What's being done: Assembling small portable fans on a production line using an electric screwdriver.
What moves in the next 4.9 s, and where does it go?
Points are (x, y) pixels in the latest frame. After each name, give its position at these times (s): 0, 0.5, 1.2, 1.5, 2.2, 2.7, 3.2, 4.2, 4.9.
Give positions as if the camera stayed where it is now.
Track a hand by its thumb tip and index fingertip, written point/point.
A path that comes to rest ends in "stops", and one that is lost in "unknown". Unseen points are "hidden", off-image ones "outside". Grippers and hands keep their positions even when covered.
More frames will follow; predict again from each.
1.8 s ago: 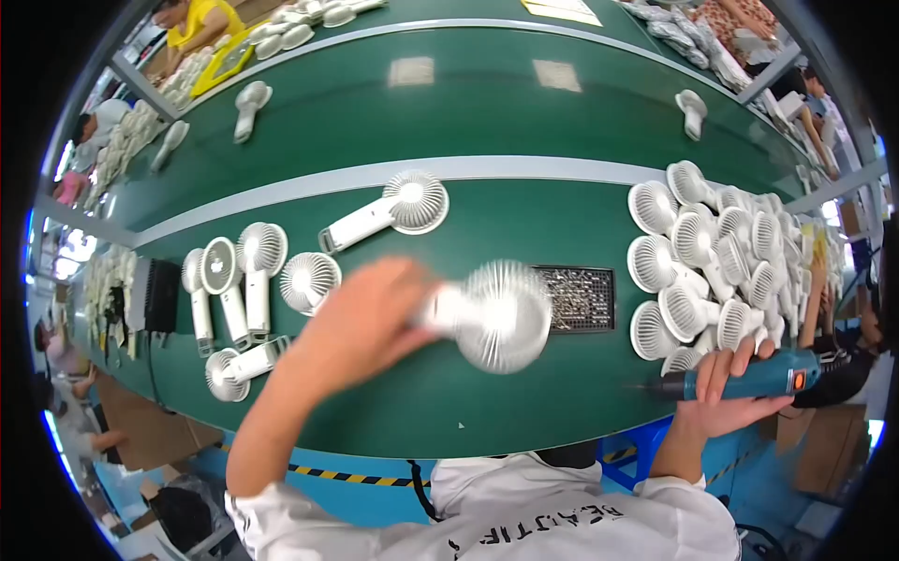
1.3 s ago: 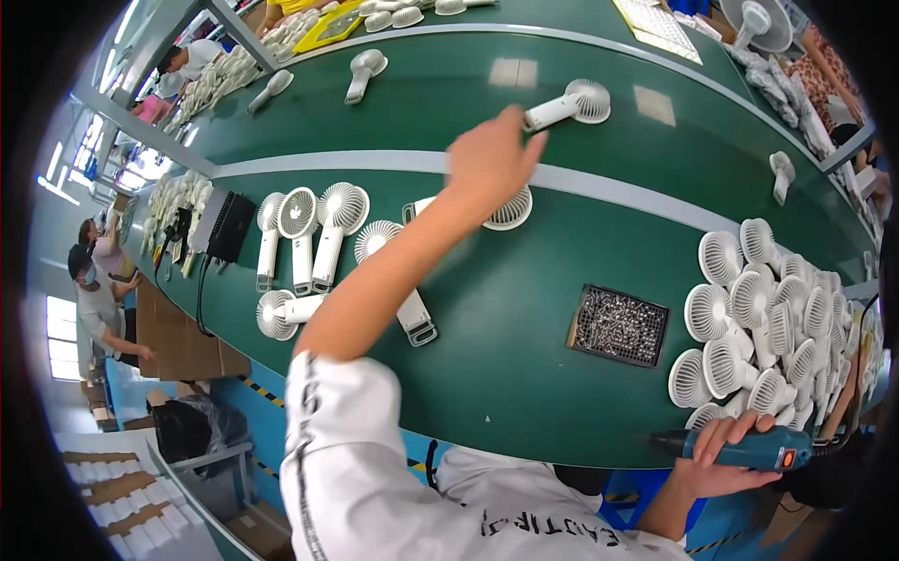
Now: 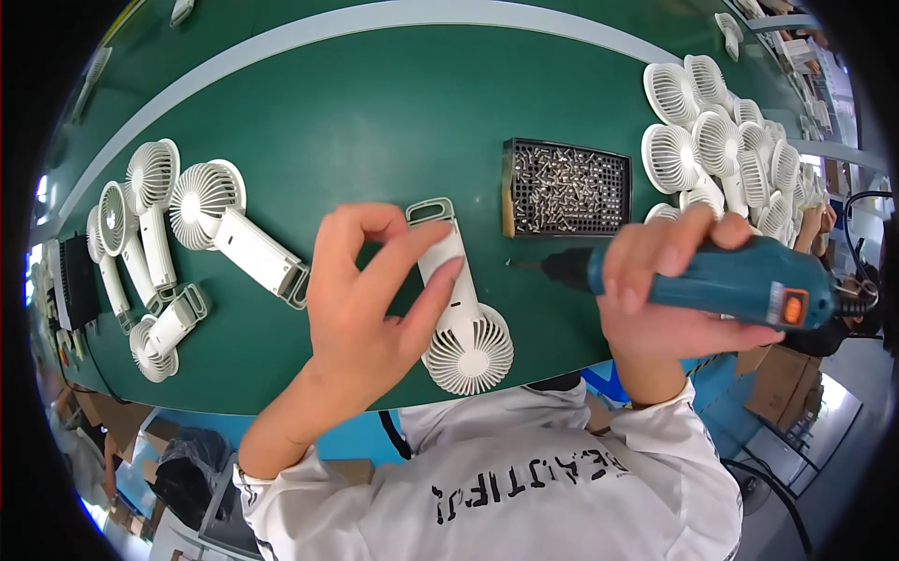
teal electric screwdriver: (702, 279) (721, 295) (721, 288) (710, 292) (673, 256) (735, 233) (743, 287) (726, 259) (670, 219)
left hand: (442, 264)/(435, 225) (484, 317)/(491, 298) (476, 316)/(488, 301) (468, 284)/(474, 256) (469, 266)/(460, 223) (464, 259)/(455, 219) (483, 285)/(483, 255) (475, 291)/(469, 278) (450, 252)/(436, 225)
right hand: (787, 360)/(748, 232) (833, 324)/(799, 247) (831, 318)/(795, 229) (824, 383)/(801, 242) (786, 393)/(616, 144) (801, 339)/(782, 163) (845, 374)/(829, 224) (842, 326)/(777, 152) (821, 387)/(616, 46)

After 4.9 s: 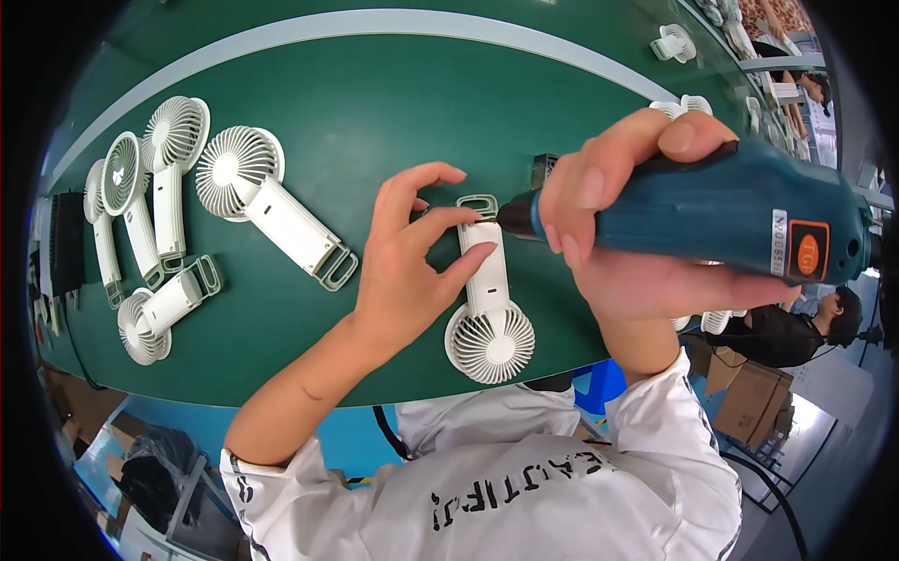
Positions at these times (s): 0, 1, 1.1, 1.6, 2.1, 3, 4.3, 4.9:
teal electric screwdriver: (702, 213) (745, 302) (741, 309) (744, 315) (768, 282) (745, 269) (692, 269) (693, 252)
white handheld fan: (487, 295) (468, 294) (476, 305) outside (623, 0) stops
white handheld fan: hidden outside outside outside outside (497, 311) (488, 311) (475, 316)
left hand: (479, 249)/(472, 222) (503, 272)/(466, 208) (514, 283)/(494, 203) outside outside (527, 295)/(538, 261) (475, 281)/(465, 238) (394, 247)/(411, 214)
right hand: (801, 326)/(694, 112) (785, 337)/(766, 270) (776, 338)/(755, 283) (780, 340)/(759, 300) (792, 346)/(796, 265) (821, 305)/(797, 227) (789, 388)/(708, 204) (827, 353)/(795, 174)

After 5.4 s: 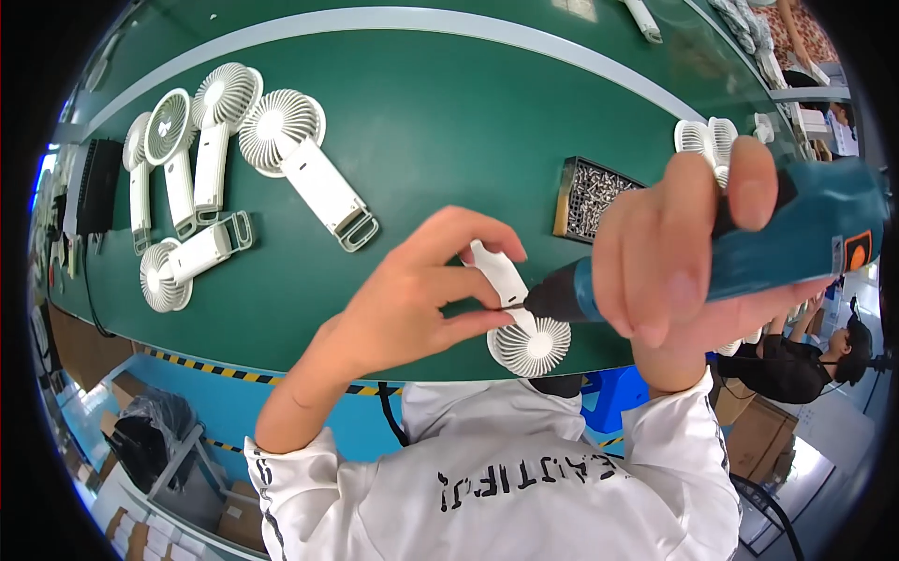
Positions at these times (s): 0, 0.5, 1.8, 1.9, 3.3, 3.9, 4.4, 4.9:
teal electric screwdriver: (723, 250) (666, 283) (754, 323) (756, 325) (749, 247) (744, 245) (734, 236) (742, 243)
white handheld fan: (515, 309) (506, 302) outside stops
white handheld fan: hidden hidden outside outside (522, 294) stops
left hand: (497, 313)/(493, 298) (483, 280)/(469, 247) outside outside (521, 265)/(533, 214) (537, 284)/(545, 272) (525, 256)/(529, 223) (528, 255)/(526, 224)
right hand: (840, 299)/(763, 202) (786, 381)/(678, 227) (786, 345)/(765, 299) (789, 345)/(768, 301) (793, 331)/(787, 208) (817, 293)/(773, 199) (790, 340)/(728, 184) (797, 334)/(775, 193)

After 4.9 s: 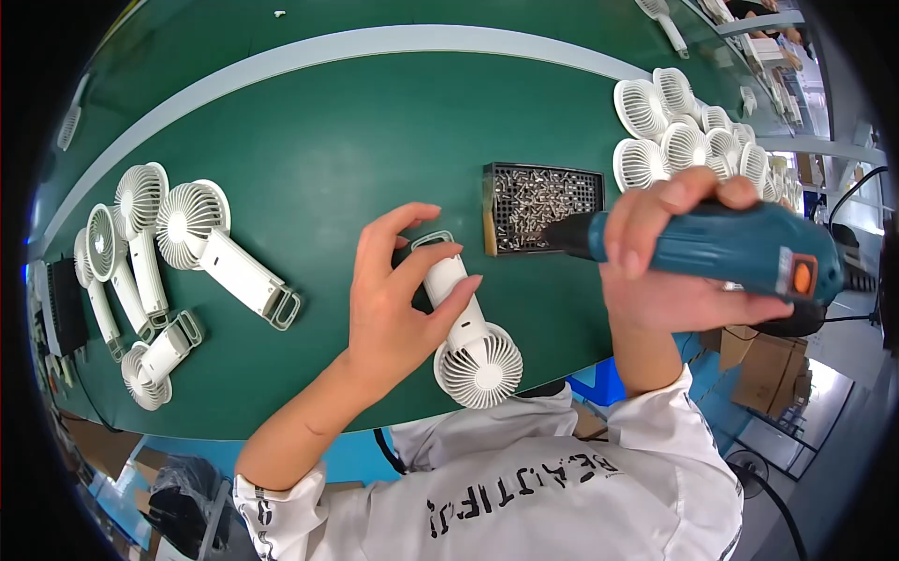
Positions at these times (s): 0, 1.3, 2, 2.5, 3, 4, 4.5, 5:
teal electric screwdriver: (709, 244) (730, 273) (722, 269) (709, 292) (627, 235) (726, 253) (719, 255) (718, 263)
white handheld fan: (464, 325) (470, 331) (470, 331) (463, 333) (459, 338) (452, 365) outside outside
left hand: (467, 282)/(455, 253) (493, 285)/(483, 279) (488, 298)/(480, 290) (458, 292)/(445, 260) (452, 292)/(431, 257) (469, 287)/(418, 219) outside (245, 307)/(268, 260)
right hand: (787, 340)/(749, 180) (803, 335)/(778, 221) (804, 328)/(759, 195) (782, 381)/(668, 237) (761, 339)/(512, 154) (789, 303)/(763, 211) (768, 287)/(746, 222) (767, 295)/(743, 227)

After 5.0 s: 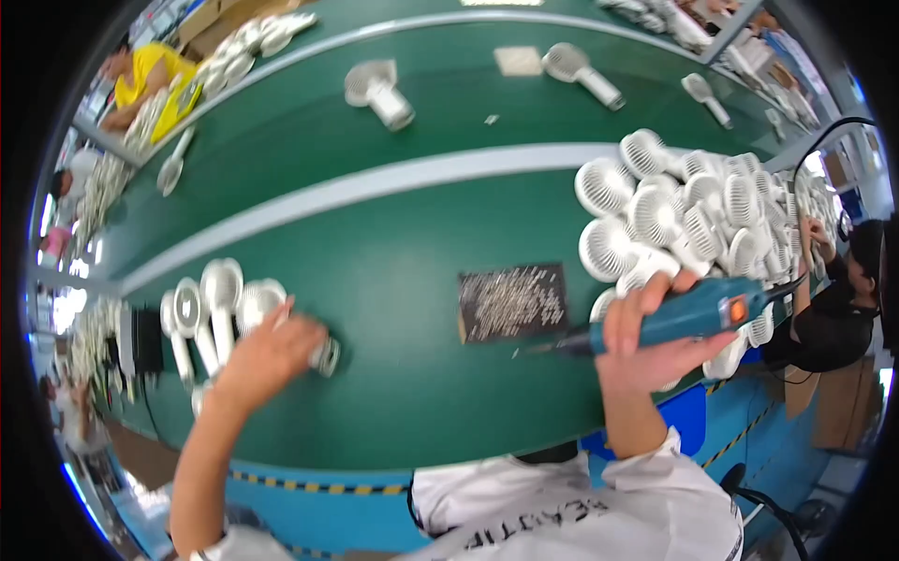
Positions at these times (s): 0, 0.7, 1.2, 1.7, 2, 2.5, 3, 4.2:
teal electric screwdriver: (671, 318) (578, 359) (506, 387) (521, 390) (520, 367) (435, 374) (366, 360) (467, 380)
white handheld fan: (284, 325) (401, 402) (390, 402) (390, 402) (390, 402) (398, 405) (405, 404) (396, 405)
left hand: (299, 357)/(317, 327) (410, 374)/(350, 335) (416, 416)/(396, 392) (421, 417)/(406, 404) (425, 427)/(406, 418) (414, 389)/(390, 361) (410, 375)/(383, 349) (422, 401)/(406, 392)
right hand: (742, 339)/(690, 276) (691, 417)/(606, 307) (603, 420)/(513, 345) (617, 407)/(538, 346) (616, 331)/(528, 302) (557, 456)/(391, 315) (491, 440)/(304, 319) (606, 432)/(420, 319)

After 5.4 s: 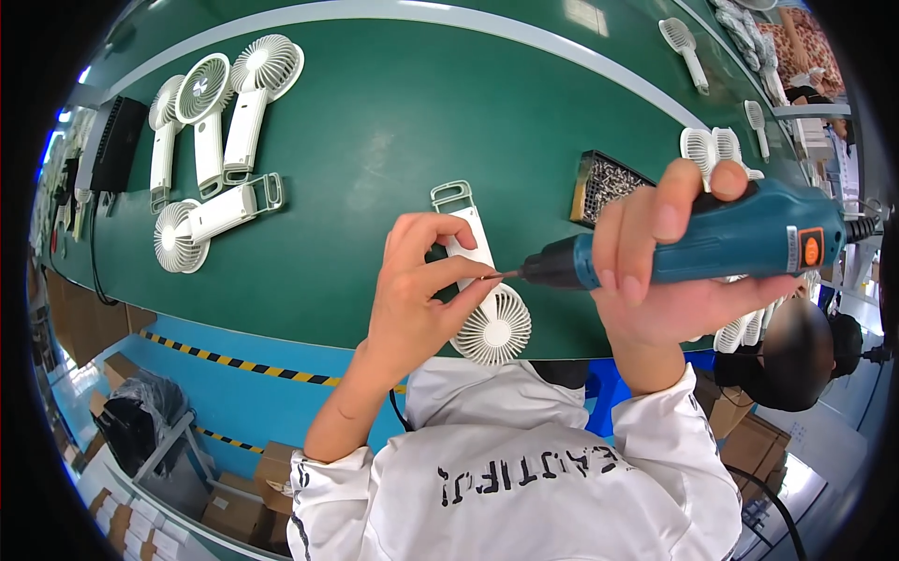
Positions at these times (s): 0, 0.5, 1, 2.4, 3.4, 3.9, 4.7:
teal electric screwdriver: (702, 241) (689, 214) (633, 191) (624, 143) (615, 144) (768, 265) (740, 314)
white handheld fan: (479, 278) (480, 278) (481, 279) (483, 278) (485, 278) (480, 278) outside
left hand: (485, 285)/(485, 271) (486, 281)/(486, 270) (475, 250)/(460, 207) (482, 245)/(459, 200) (482, 249)/(462, 212) (497, 251)/(456, 186) outside
right hand: (802, 302)/(732, 163) (804, 276)/(678, 194) (750, 304)/(534, 116) (761, 260)/(540, 76) (745, 247)/(514, 96) (826, 320)/(806, 228) (762, 327)/(739, 287)

